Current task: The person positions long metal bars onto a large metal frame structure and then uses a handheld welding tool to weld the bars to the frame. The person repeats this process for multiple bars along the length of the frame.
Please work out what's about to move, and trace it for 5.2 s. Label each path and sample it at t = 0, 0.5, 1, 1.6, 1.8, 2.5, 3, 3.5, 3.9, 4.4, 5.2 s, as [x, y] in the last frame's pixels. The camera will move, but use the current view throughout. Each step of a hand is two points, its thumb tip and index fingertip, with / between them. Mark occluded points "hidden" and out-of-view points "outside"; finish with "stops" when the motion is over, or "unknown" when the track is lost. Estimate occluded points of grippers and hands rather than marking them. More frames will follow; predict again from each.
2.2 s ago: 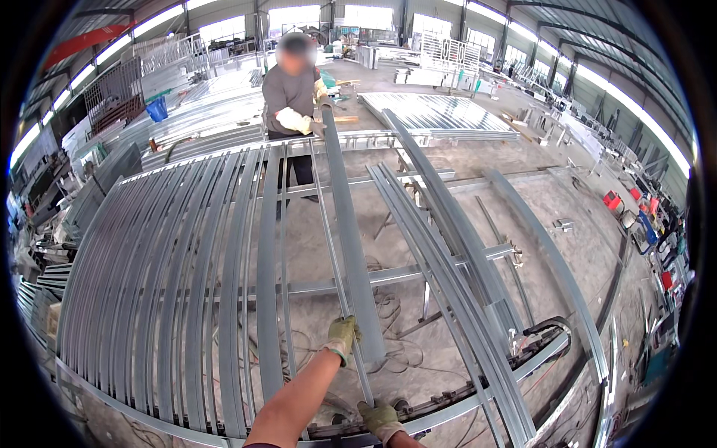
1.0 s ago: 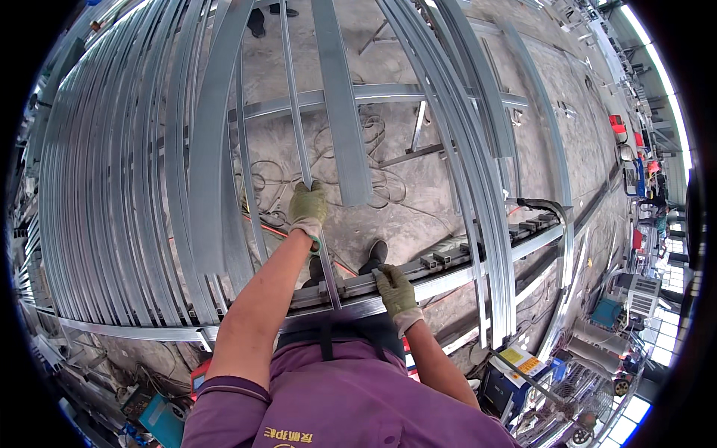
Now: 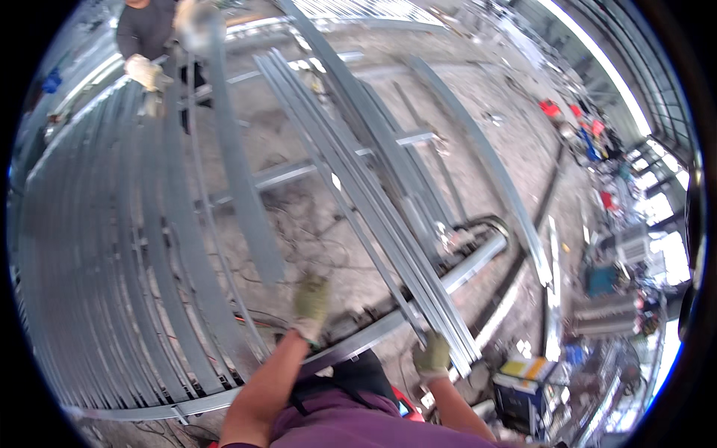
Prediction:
thin metal bar: [350, 218] [303, 178] [287, 160] [292, 191] [287, 194] [294, 197] [288, 198] [296, 196] [279, 199] [294, 202] [289, 172]
left hand: [325, 281]/[321, 274] [361, 261]/[365, 271] [318, 200]/[317, 206] [320, 242]/[320, 247] [322, 240]/[321, 244] [311, 242]/[308, 246] [311, 242]/[306, 248] [314, 241]/[307, 247] [303, 247]/[299, 252] [314, 243]/[306, 250] [336, 240]/[313, 232]
right hand: [414, 343]/[423, 332] [403, 347]/[409, 344] [356, 319]/[364, 318] [371, 349]/[373, 340] [381, 364]/[381, 361] [376, 332]/[378, 327] [366, 324]/[370, 325] [364, 323]/[370, 324] [357, 322]/[365, 323] [357, 322]/[371, 319] [371, 310]/[380, 301]

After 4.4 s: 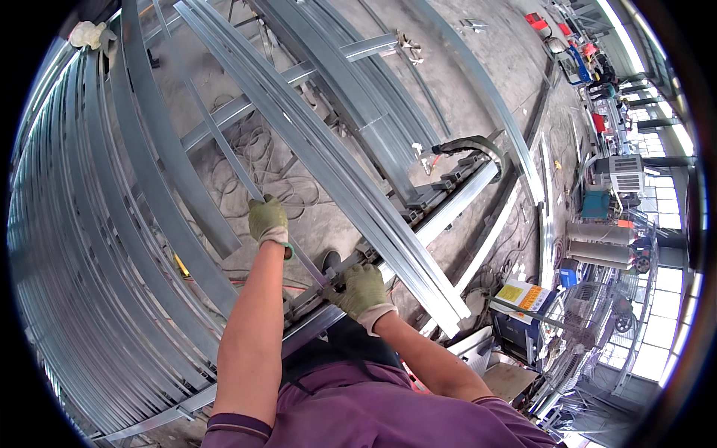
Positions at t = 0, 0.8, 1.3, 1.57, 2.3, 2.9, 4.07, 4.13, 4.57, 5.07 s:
thin metal bar: [230, 157] [218, 121] [210, 118] stops
thin metal bar: hidden hidden hidden hidden hidden [263, 67] [284, 110] [286, 110] [284, 115] [235, 170]
bundle of thin metal bars: [325, 166] [325, 166] [289, 111] [290, 92] [286, 72] [287, 84] [335, 127] [336, 127] [338, 140] [311, 89]
left hand: [268, 195]/[263, 204] [290, 191]/[260, 186] [336, 168]/[338, 177] [333, 148]/[336, 159] [330, 134]/[334, 138] [325, 159]/[324, 172] [313, 161]/[303, 173] [314, 161]/[302, 172] [317, 164]/[297, 169] [371, 161]/[375, 168]
right hand: [328, 290]/[344, 282] [342, 273]/[353, 259] [426, 285]/[433, 277] [428, 266]/[431, 268] [383, 229]/[378, 244] [339, 206]/[339, 219] [427, 270]/[444, 229] [427, 272]/[444, 231] [435, 258]/[440, 242] [444, 281]/[447, 273]

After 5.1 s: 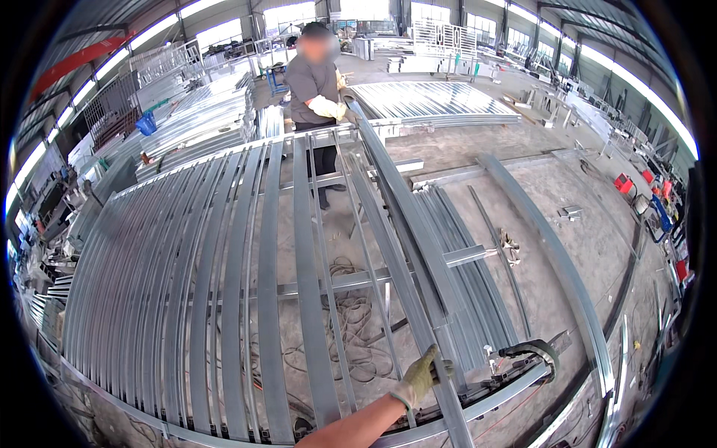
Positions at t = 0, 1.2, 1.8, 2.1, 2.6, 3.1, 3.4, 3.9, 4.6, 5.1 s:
thin metal bar: [329, 286] [281, 283] [283, 318] [286, 317] [288, 317] [280, 313] stops
bundle of thin metal bars: [403, 286] [421, 340] [421, 340] [421, 340] [421, 340] [399, 302] [377, 297] [350, 302] [256, 324] [278, 337]
left hand: [431, 351]/[435, 358] [307, 318]/[308, 320] [304, 344]/[301, 350] [303, 345]/[300, 347] [292, 352]/[287, 353] [337, 360]/[329, 348] [382, 320]/[392, 329] [362, 390]/[377, 395] [294, 378]/[308, 383] [300, 375]/[313, 384]
right hand: outside [309, 430]/[320, 423] outside outside outside outside outside outside outside outside

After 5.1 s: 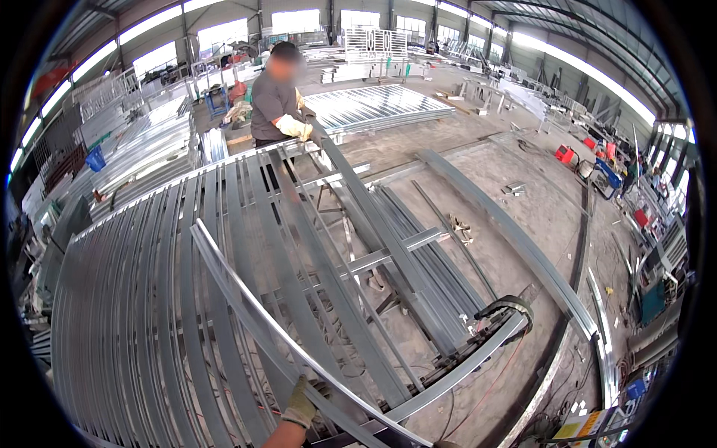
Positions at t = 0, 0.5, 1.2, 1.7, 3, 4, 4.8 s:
bundle of thin metal bars: [274, 342] [251, 350] [267, 369] [273, 375] [266, 357] [248, 371] [248, 373]
thin metal bar: hidden [305, 299] [347, 289] [340, 309] [382, 314] [455, 226] [382, 235]
left hand: [303, 375]/[316, 381] [292, 377]/[305, 385] [292, 378]/[303, 387] [291, 375]/[302, 386] [299, 368]/[308, 374] [284, 379]/[289, 382] [292, 383]/[298, 386]
right hand: outside [428, 418]/[433, 423] [426, 403]/[432, 402] [417, 416]/[420, 424] [460, 441]/[460, 447] [516, 373]/[512, 385] [448, 338]/[453, 351]

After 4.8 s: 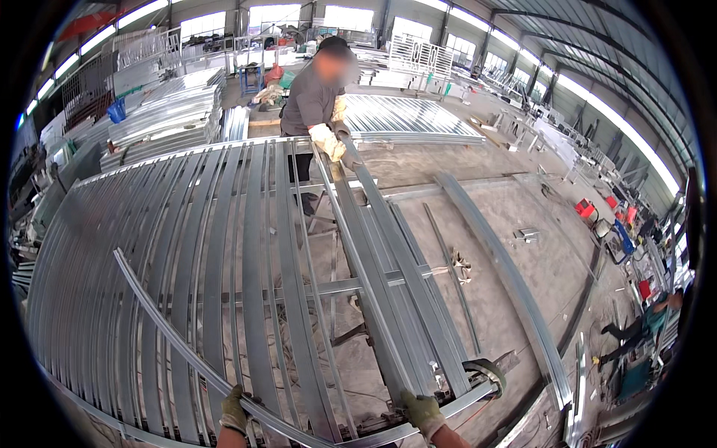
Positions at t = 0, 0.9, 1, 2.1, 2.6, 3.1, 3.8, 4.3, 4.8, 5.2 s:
bundle of thin metal bars: [196, 364] [216, 388] [209, 381] [213, 381] [207, 373] [200, 373] [180, 349] [182, 348] [177, 344] [207, 379]
thin metal bar: [358, 269] [360, 311] [357, 305] [362, 308] [362, 294] stops
thin metal bar: hidden hidden hidden hidden hidden [248, 381] [361, 261] [377, 259] [385, 262] [396, 293]
left hand: [236, 386]/[242, 390] [235, 393]/[242, 401] [234, 391]/[241, 400] [231, 386]/[242, 397] [220, 384]/[238, 396] [222, 386]/[234, 404] [227, 386]/[244, 400] [231, 387]/[247, 400] [230, 386]/[240, 398] [222, 384]/[236, 399]
right hand: [403, 392]/[405, 406] [374, 370]/[373, 369] [374, 369]/[373, 370] [371, 361]/[382, 354] outside outside [416, 396]/[413, 411] [409, 350]/[405, 366] [412, 341]/[421, 350] [418, 337]/[420, 345]

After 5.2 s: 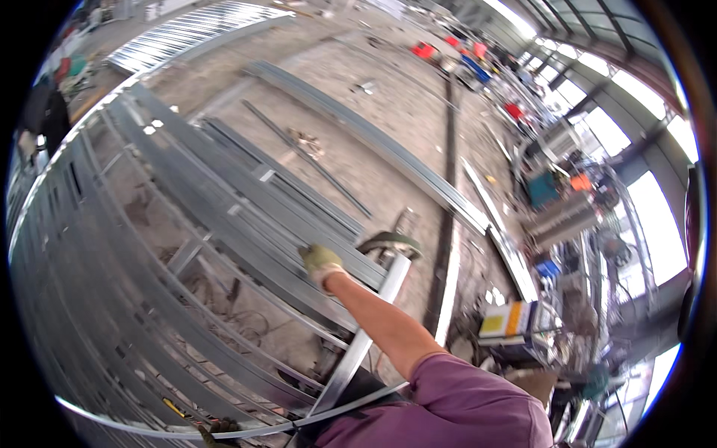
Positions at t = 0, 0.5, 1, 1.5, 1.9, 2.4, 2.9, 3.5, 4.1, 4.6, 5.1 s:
bundle of thin metal bars: [185, 433] [234, 437] [139, 425] [140, 408] [182, 435] [239, 432] [324, 209] [397, 163] [361, 161] [323, 166] [323, 166]
thin metal bar: [249, 218] [252, 217] [264, 219] [250, 182] [250, 219] [250, 219] [250, 219] [250, 219] [250, 219] [250, 219] hidden
left hand: [195, 426]/[215, 427] [192, 428]/[211, 427] [200, 425]/[220, 427] [199, 411]/[220, 414] [199, 425]/[217, 428] [225, 435]/[242, 431] [424, 273]/[413, 257] [358, 328]/[346, 326] [326, 389]/[309, 391] [301, 384]/[269, 390] [302, 350]/[260, 355]
right hand: [300, 250]/[308, 255] [297, 253]/[303, 257] [306, 270]/[309, 262] [317, 254]/[319, 248] [371, 386]/[366, 363] [412, 374]/[405, 370] [425, 353]/[427, 354] [468, 250]/[472, 250] [432, 193]/[436, 187] [428, 234]/[428, 230] [400, 275]/[399, 265]

